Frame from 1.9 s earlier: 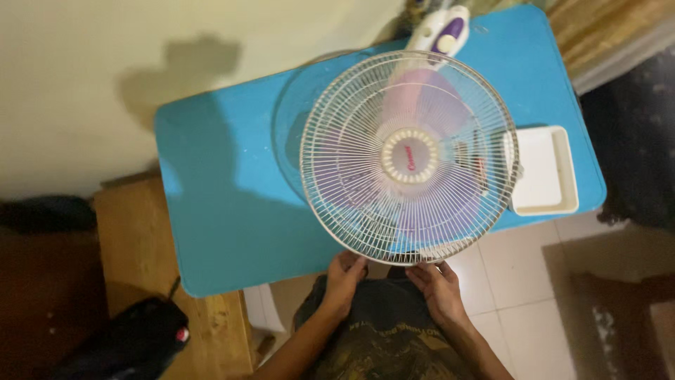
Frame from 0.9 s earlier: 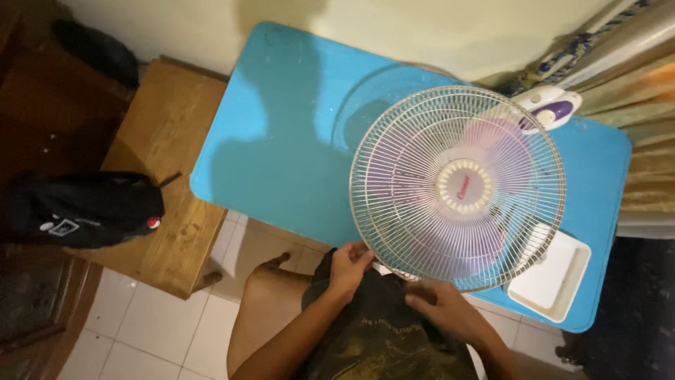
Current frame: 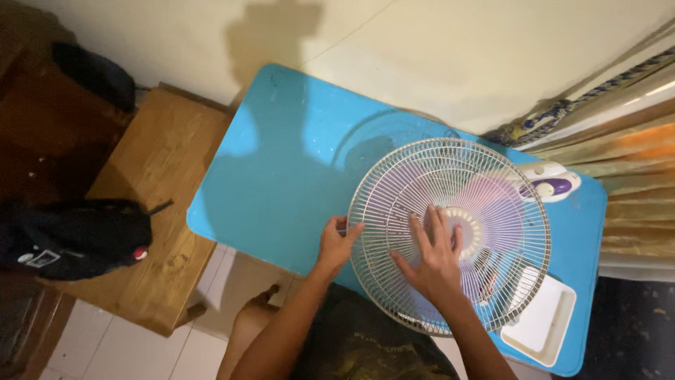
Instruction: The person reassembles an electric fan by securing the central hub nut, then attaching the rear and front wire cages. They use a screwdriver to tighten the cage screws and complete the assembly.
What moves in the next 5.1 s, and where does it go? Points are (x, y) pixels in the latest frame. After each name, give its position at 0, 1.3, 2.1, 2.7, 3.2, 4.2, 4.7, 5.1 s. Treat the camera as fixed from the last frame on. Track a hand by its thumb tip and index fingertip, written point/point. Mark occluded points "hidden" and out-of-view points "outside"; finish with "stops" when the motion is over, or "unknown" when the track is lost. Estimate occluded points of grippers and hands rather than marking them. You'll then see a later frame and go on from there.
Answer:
white and purple electric fan with wire cage: (454, 232) (440, 238) (438, 241) (422, 228) (391, 199) (430, 207) (422, 215) (422, 216)
left hand: (362, 226)/(351, 221) (408, 198)/(389, 152) (384, 202)/(356, 173) (355, 206)/(337, 191) (321, 194)/(303, 186) (494, 228)/(503, 186) (512, 222)/(514, 216) (511, 213)/(506, 212)
right hand: (392, 254)/(413, 215) (512, 241)/(549, 248) (521, 298)/(534, 284) (502, 261)/(504, 247) (473, 209)/(476, 195) (504, 261)/(497, 253) (458, 290)/(474, 275) (489, 302)/(499, 301)

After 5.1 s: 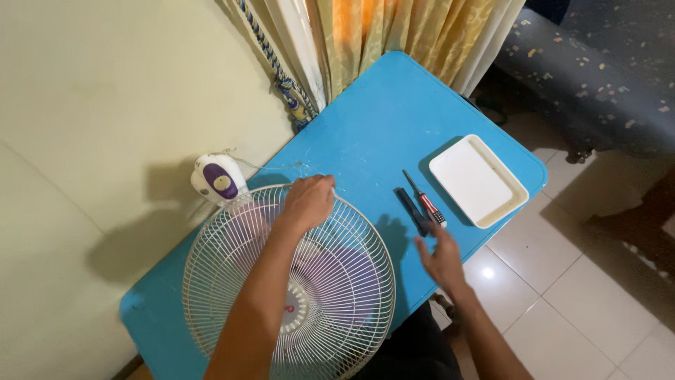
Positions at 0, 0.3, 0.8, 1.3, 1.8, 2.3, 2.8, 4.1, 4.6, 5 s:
white and purple electric fan with wire cage: (287, 283) (286, 287) (293, 283) (305, 272) (303, 270) (300, 273) stops
screwdriver with stars-and-stripes handle: (426, 202) (424, 206) (409, 211) (388, 217) (381, 218) (378, 220) (377, 226) (381, 221) stops
right hand: (415, 240)/(422, 224) (430, 221)/(436, 210) (418, 226)/(423, 216) (400, 221)/(399, 206) (392, 224)/(390, 208) (393, 226)/(395, 212) (391, 229)/(388, 217) (395, 230)/(402, 218) stops

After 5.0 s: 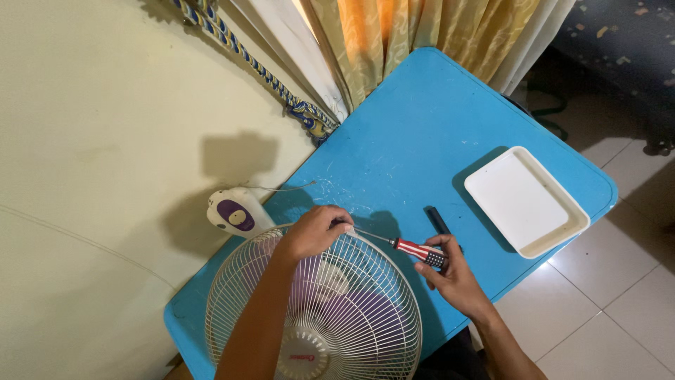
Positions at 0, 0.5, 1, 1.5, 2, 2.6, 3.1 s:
right hand: (418, 261)/(425, 250) (424, 253)/(424, 245) (425, 253)/(420, 247) (427, 248)/(418, 253) (429, 245)/(420, 259) stops

